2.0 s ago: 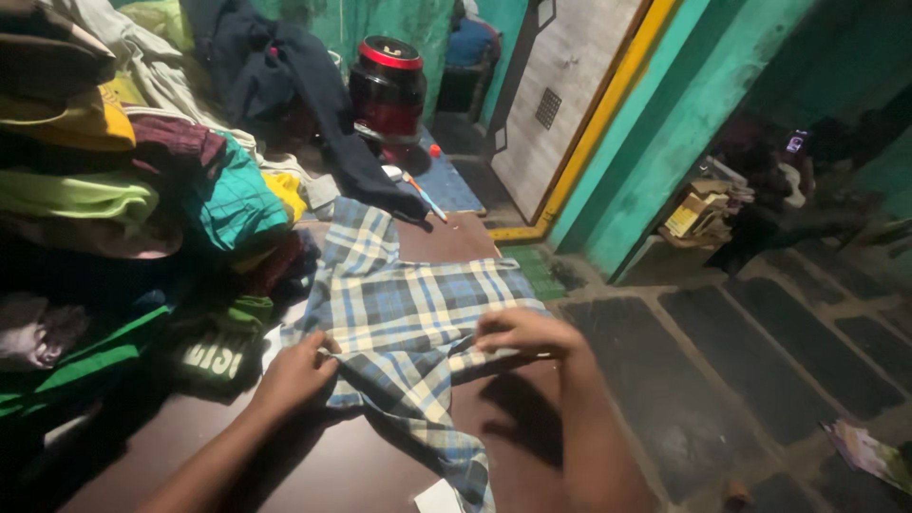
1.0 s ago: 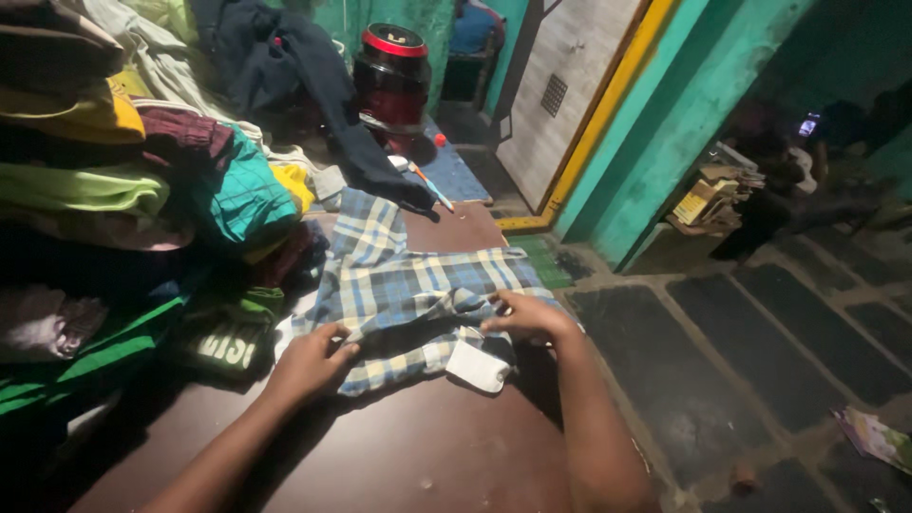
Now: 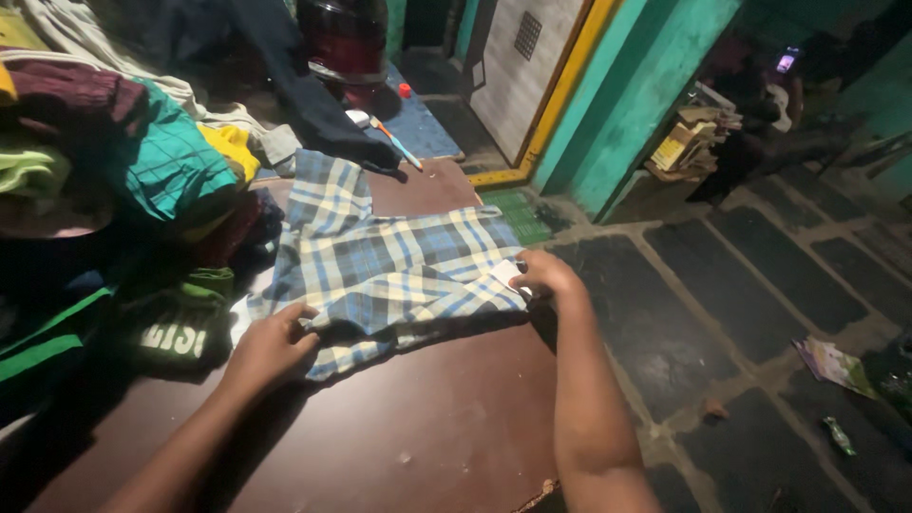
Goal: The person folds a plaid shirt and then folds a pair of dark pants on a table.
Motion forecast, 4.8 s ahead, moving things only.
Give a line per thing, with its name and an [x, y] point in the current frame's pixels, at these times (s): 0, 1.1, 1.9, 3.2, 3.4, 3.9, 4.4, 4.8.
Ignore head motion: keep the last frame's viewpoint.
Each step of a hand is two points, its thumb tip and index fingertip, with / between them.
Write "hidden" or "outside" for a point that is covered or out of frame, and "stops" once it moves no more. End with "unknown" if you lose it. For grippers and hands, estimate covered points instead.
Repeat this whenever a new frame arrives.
left hand: [315, 339]/[314, 312] [313, 325]/[305, 309] [324, 343]/[316, 313] [329, 363]/[347, 320] [330, 369]/[346, 331] [330, 366]/[344, 335] [315, 291]/[300, 294] [301, 228]/[276, 206]
right hand: [512, 284]/[518, 258] [543, 267]/[544, 268] [538, 265]/[546, 271] [541, 280]/[538, 272] [542, 248]/[546, 238] [433, 266]/[449, 238] [485, 246]/[508, 230] [489, 243]/[510, 227]

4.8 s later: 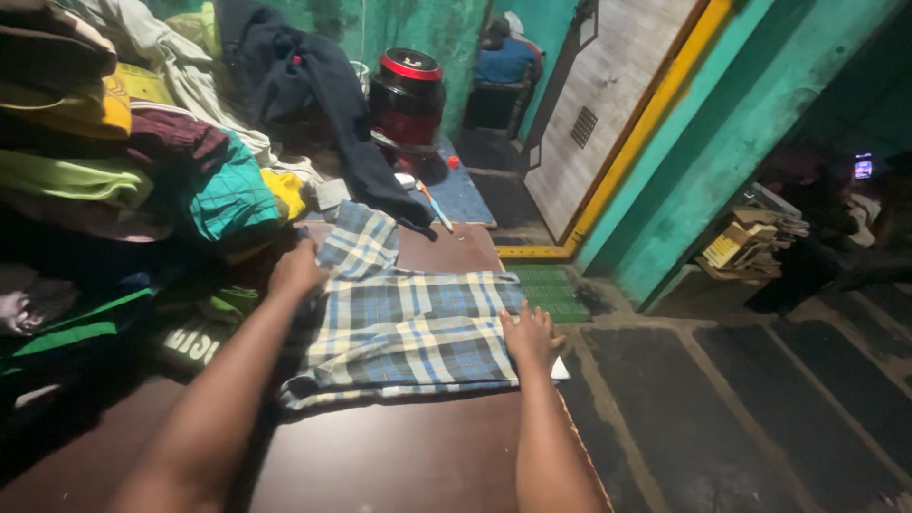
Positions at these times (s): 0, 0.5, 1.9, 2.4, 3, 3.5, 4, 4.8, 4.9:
blue and cream plaid shirt: [406, 328] [396, 336] [388, 352] [357, 358] [418, 358] [375, 355] [397, 360] stops
left hand: [330, 272]/[314, 250] [334, 329]/[331, 292] [328, 415]/[355, 383] [330, 423]/[342, 409] [324, 428]/[324, 411] [329, 421]/[338, 401] [327, 435]/[342, 402] [323, 419]/[348, 395] [321, 419]/[346, 399]
right hand: [502, 313]/[527, 301] [502, 316]/[526, 296] [544, 349]/[534, 347] [399, 282]/[407, 273] [332, 237]/[331, 224] [423, 224]/[420, 212] [561, 311]/[550, 300] [528, 323]/[550, 319] [522, 323]/[543, 324]

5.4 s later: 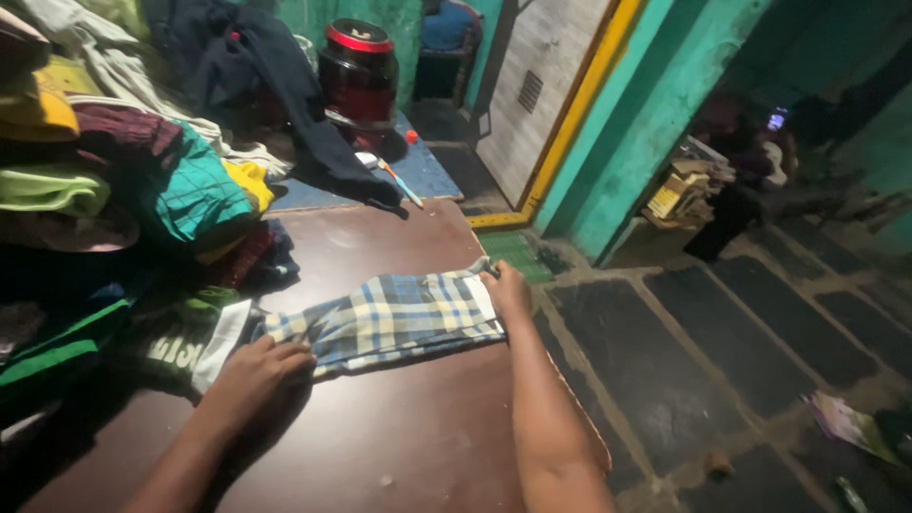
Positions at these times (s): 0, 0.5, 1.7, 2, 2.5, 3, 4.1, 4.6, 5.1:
blue and cream plaid shirt: [363, 325] [371, 323] [339, 332] stops
left hand: [295, 373]/[313, 358] [359, 309]/[358, 300] [423, 314]/[403, 280] [428, 323]/[401, 281] [431, 326]/[401, 281] [432, 324]/[400, 281] [439, 334]/[401, 281] stops
right hand: [481, 275]/[495, 270] [477, 274]/[488, 272] [475, 271]/[482, 258] [416, 287]/[421, 284] [420, 280]/[428, 276] [427, 282]/[436, 266] [424, 300]/[430, 276] [418, 289]/[428, 273] [417, 283]/[426, 271]

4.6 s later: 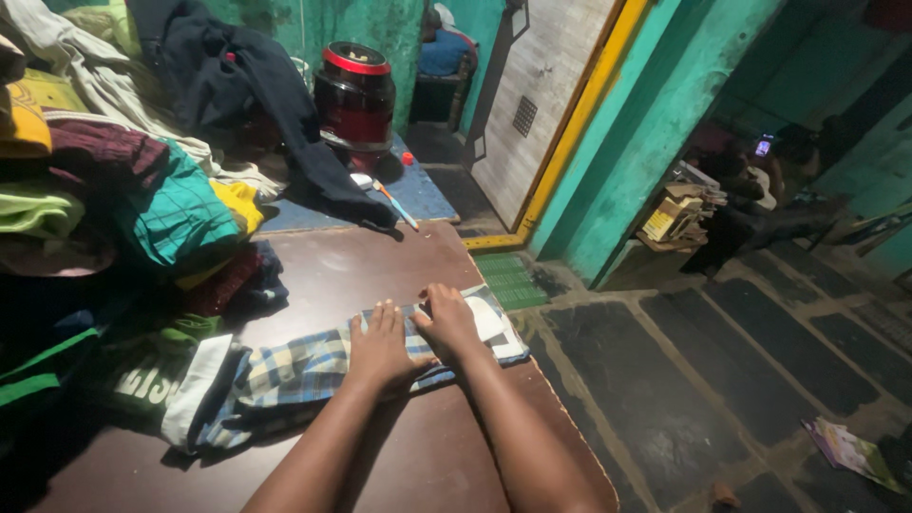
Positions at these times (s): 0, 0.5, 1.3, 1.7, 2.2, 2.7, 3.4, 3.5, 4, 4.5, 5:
blue and cream plaid shirt: [332, 363] [332, 365] [334, 366] [330, 365] [331, 366] [329, 367] [362, 360] [359, 362] [315, 367] stops
left hand: [436, 361]/[394, 305] [436, 361]/[394, 305] [434, 363]/[394, 306] [433, 365]/[409, 313] [435, 365]/[410, 314] [435, 365]/[410, 315] [355, 321]/[310, 298] [323, 330]/[281, 303] [413, 359]/[373, 309] stops
right hand: [413, 315]/[424, 297] [411, 308]/[421, 296] [421, 327]/[427, 306] [424, 323]/[429, 303] [433, 338]/[430, 306] [440, 345]/[428, 308] [467, 306]/[459, 287] [460, 303]/[455, 286] [423, 318]/[431, 288] [476, 295]/[503, 296] [475, 296]/[498, 294]

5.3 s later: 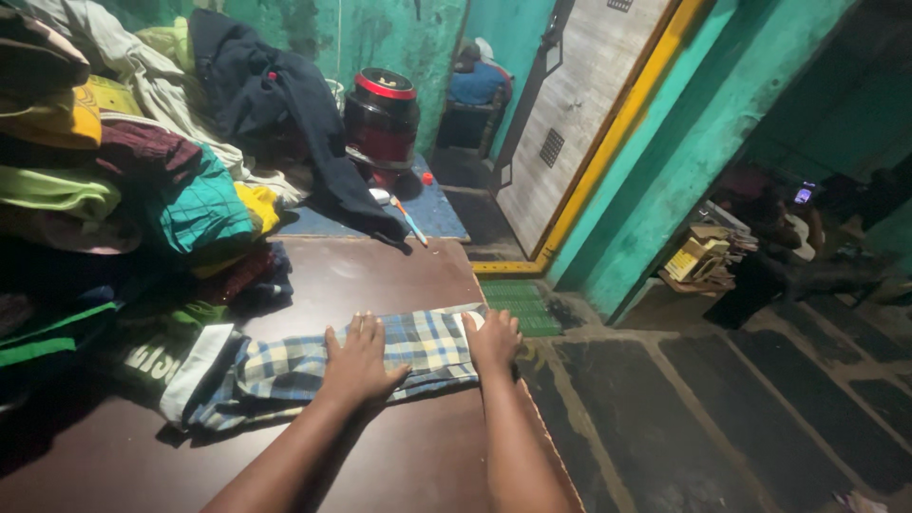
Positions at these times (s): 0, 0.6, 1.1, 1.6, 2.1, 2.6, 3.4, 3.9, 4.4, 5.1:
left hand: [405, 367]/[376, 319] [406, 370]/[374, 321] [407, 379]/[386, 329] stops
right hand: [463, 315]/[489, 314] [468, 309]/[484, 315] [475, 321]/[497, 317] [471, 340]/[495, 329] [469, 345]/[491, 330] [464, 339]/[485, 316] [473, 371]/[489, 363] [474, 359]/[490, 345] [487, 349]/[491, 330] [483, 346]/[496, 309]

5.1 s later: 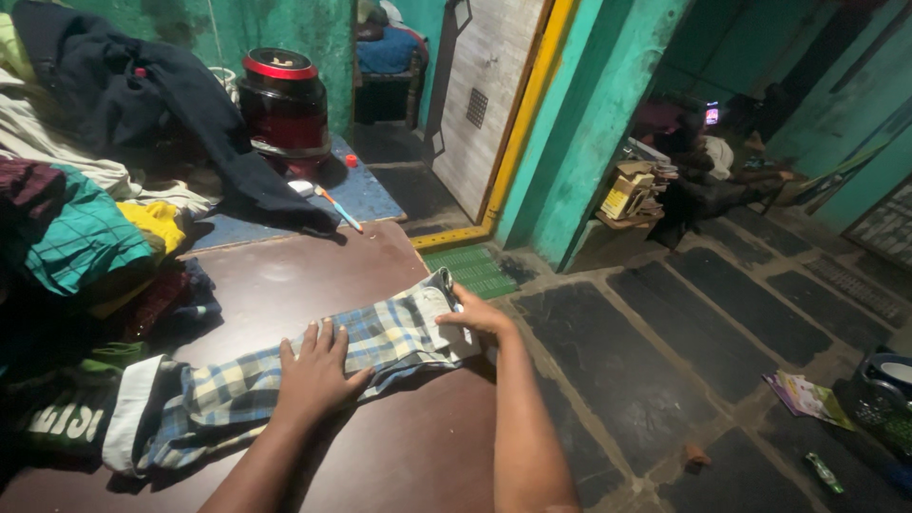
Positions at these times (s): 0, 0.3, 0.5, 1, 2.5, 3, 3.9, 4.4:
blue and cream plaid shirt: [271, 379] [357, 346] [372, 334] [349, 332] [291, 339] [294, 347] [302, 337] [309, 344]
left hand: [370, 371]/[340, 327] [369, 373]/[342, 325] [368, 369]/[346, 325] [389, 386]/[380, 337] [380, 410]/[367, 399] [366, 423]/[360, 390] [311, 362]/[295, 328] [300, 378]/[285, 331]
right hand: [438, 322]/[444, 282] [465, 304]/[475, 276] [492, 287]/[505, 268] [427, 245]/[436, 209] [307, 353]/[307, 321] [308, 356]/[308, 324] [309, 366]/[308, 327] [359, 313]/[365, 292]

